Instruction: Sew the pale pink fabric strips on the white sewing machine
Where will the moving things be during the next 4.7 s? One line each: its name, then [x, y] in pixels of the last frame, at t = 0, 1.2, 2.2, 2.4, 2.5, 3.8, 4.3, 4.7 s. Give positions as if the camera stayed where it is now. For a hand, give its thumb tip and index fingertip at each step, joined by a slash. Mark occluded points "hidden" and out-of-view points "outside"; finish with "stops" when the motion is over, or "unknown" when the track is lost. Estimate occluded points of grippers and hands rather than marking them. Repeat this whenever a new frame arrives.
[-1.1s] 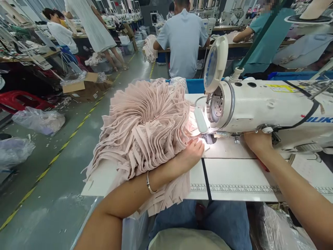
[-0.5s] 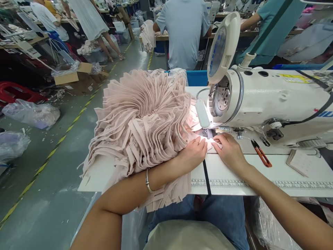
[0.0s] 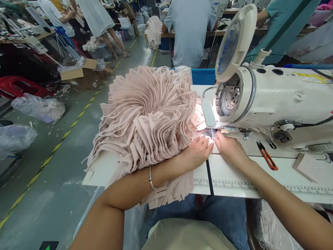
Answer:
pale pink fabric strip: [213, 144] [212, 143] [213, 140] [213, 139] [213, 140] [208, 138] [212, 145] [212, 142]
right hand: [216, 139]/[216, 141] [215, 147]/[209, 139] [222, 142]/[210, 134] [222, 141]/[210, 134] [222, 141]/[210, 135] [222, 141]/[209, 138] [218, 144]/[211, 140] [215, 142]/[215, 148]

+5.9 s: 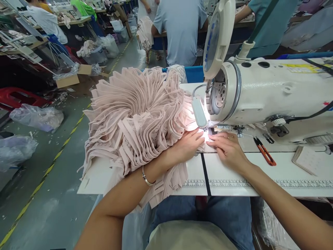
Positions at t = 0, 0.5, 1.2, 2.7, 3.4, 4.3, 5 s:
pale pink fabric strip: [206, 142] [205, 141] [203, 139] [198, 134] [197, 132] hidden hidden
left hand: [194, 142]/[202, 142] [194, 140]/[203, 138] [198, 135]/[198, 139] [193, 132]/[196, 129] [197, 138]/[195, 144] [198, 144]/[198, 147] [198, 144]/[200, 143]
right hand: [218, 144]/[206, 144] [218, 142]/[206, 140] [219, 139]/[205, 135] [223, 139]/[208, 133] [222, 139]/[207, 130] [219, 139]/[207, 130] [249, 124]/[247, 128]

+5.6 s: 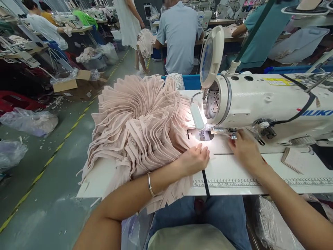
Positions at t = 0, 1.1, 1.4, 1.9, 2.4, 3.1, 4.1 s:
pale pink fabric strip: [200, 146] [207, 146] [203, 142] [205, 144] [204, 145] [208, 143] [208, 144]
left hand: [203, 155]/[208, 151] [198, 149]/[201, 146] [194, 145]/[202, 142] [200, 153]/[206, 146] [197, 146]/[199, 146] [204, 149]/[206, 145] [202, 146]/[204, 141]
right hand: [231, 136]/[229, 134] [215, 142]/[212, 144] [209, 142]/[208, 142] [209, 143]/[209, 146] [207, 147]/[202, 142] [213, 142]/[203, 137] [215, 142]/[203, 136]

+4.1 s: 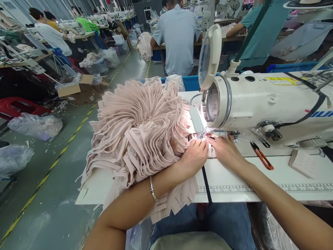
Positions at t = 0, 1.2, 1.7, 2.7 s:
left hand: [203, 149]/[206, 144] [199, 144]/[201, 144] [201, 148]/[202, 148] [194, 147]/[201, 147]
right hand: [216, 144]/[204, 138] [217, 145]/[206, 142] [209, 146]/[208, 151] [216, 148]/[205, 149]

